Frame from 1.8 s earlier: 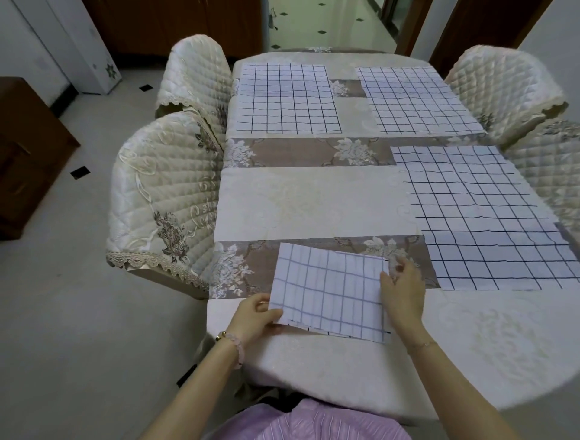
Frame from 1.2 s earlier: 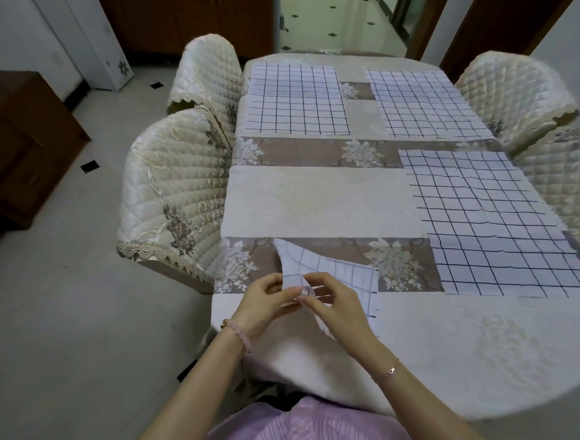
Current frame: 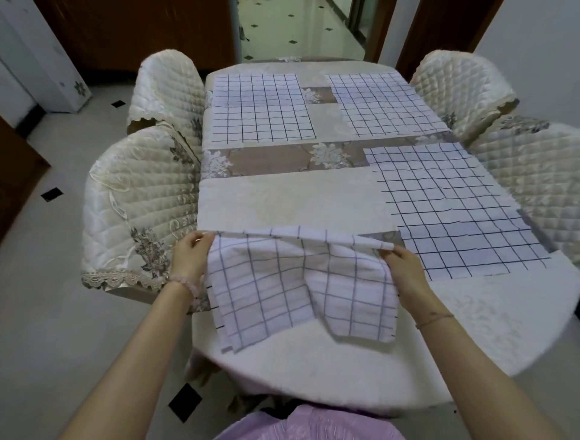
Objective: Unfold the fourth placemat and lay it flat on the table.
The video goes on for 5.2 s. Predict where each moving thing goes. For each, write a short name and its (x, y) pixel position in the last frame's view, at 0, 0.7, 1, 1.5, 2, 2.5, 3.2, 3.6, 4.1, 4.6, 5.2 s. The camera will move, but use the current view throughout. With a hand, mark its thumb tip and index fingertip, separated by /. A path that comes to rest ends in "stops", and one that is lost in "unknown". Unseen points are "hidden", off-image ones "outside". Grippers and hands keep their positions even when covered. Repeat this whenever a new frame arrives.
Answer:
white grid-pattern placemat: (304, 283) (295, 299) (292, 299) (292, 295) (304, 296) (310, 280) (296, 319) (294, 321) (248, 273) (98, 317) (70, 241)
left hand: (212, 231)/(217, 233) (275, 313)/(277, 303) (285, 331)/(287, 319) (336, 343)/(333, 311) (304, 270)/(303, 282) (207, 204)/(210, 209) (199, 264)/(199, 265) (184, 294)/(187, 294) (90, 263)/(96, 262) outside outside
right hand: (377, 244)/(371, 247) (382, 272)/(376, 272) (368, 324)/(367, 333) (363, 335)/(365, 349) (384, 312)/(385, 324) (419, 250)/(415, 260) (397, 271)/(393, 275) (389, 294)/(399, 306) (357, 225)/(353, 228) (222, 252)/(216, 253) (191, 193)/(191, 196)

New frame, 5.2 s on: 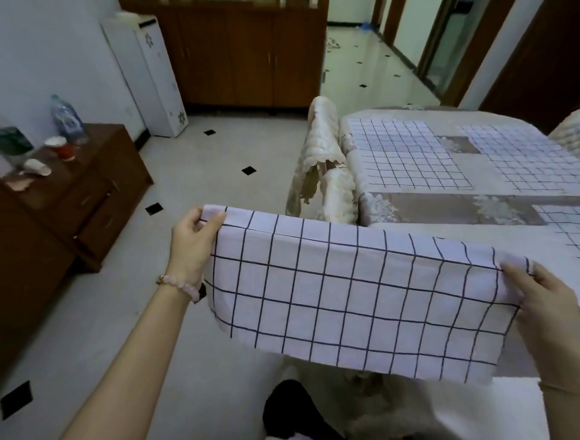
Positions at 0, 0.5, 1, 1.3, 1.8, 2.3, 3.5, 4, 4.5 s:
white grid-pattern placemat: (358, 290) (413, 196) (498, 203) (472, 240) (448, 269) (447, 268) (459, 260) stops
left hand: (224, 210)/(227, 212) (335, 112)/(338, 108) (455, 116)/(456, 109) (450, 163)/(452, 160) (429, 201)/(430, 201) (402, 202)/(411, 199) (435, 239)/(438, 245) (429, 240)/(442, 241) (435, 236)/(431, 243)
right hand: (506, 259)/(496, 260) (558, 210)/(550, 224) outside outside (528, 368)/(540, 388) (504, 381)/(526, 391) (511, 329)/(526, 328) (530, 321)/(553, 328) (449, 299)/(470, 317)

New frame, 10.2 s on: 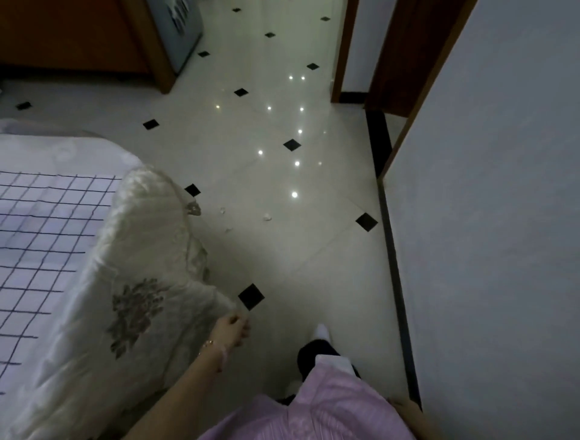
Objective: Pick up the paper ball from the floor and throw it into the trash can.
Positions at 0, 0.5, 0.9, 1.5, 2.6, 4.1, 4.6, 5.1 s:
crumpled white paper ball: (267, 218) (267, 218) (267, 218) (267, 218) (283, 160) (274, 174) (306, 267) (297, 381)
crumpled white paper ball: (228, 230) (228, 230) (228, 230) (228, 230) (221, 184) (311, 247) (367, 333) outside

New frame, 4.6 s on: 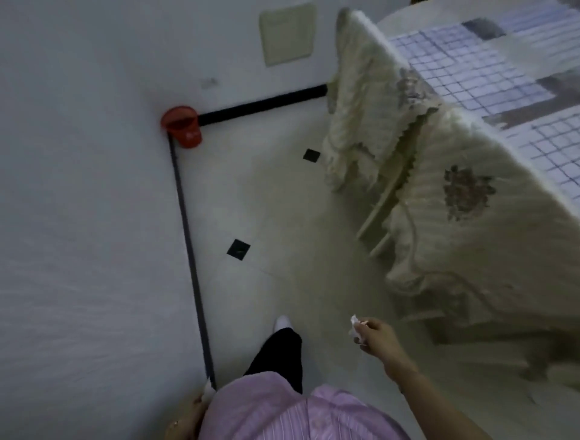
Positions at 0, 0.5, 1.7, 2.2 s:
crumpled white paper ball: (356, 328) (316, 236) (227, 66) (187, 67)
crumpled white paper ball: (275, 287) (198, 223) (148, 67) (156, 66)
right hand: (351, 319)/(353, 331) (312, 233)/(316, 242) (226, 68)/(227, 71) (184, 67)/(185, 71)

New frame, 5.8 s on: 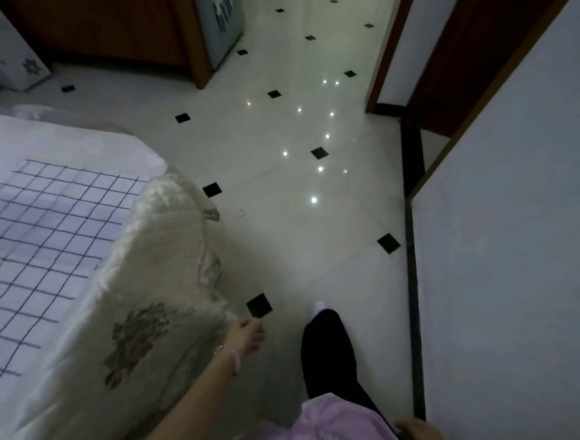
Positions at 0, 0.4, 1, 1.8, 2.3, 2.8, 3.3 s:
crumpled white paper ball: (241, 213) (241, 213) (241, 213) (241, 213) (247, 204) (223, 138) (229, 105)
small crumpled white paper ball: hidden (197, 218) (197, 218) (197, 218) (216, 223) (198, 160) (197, 129)

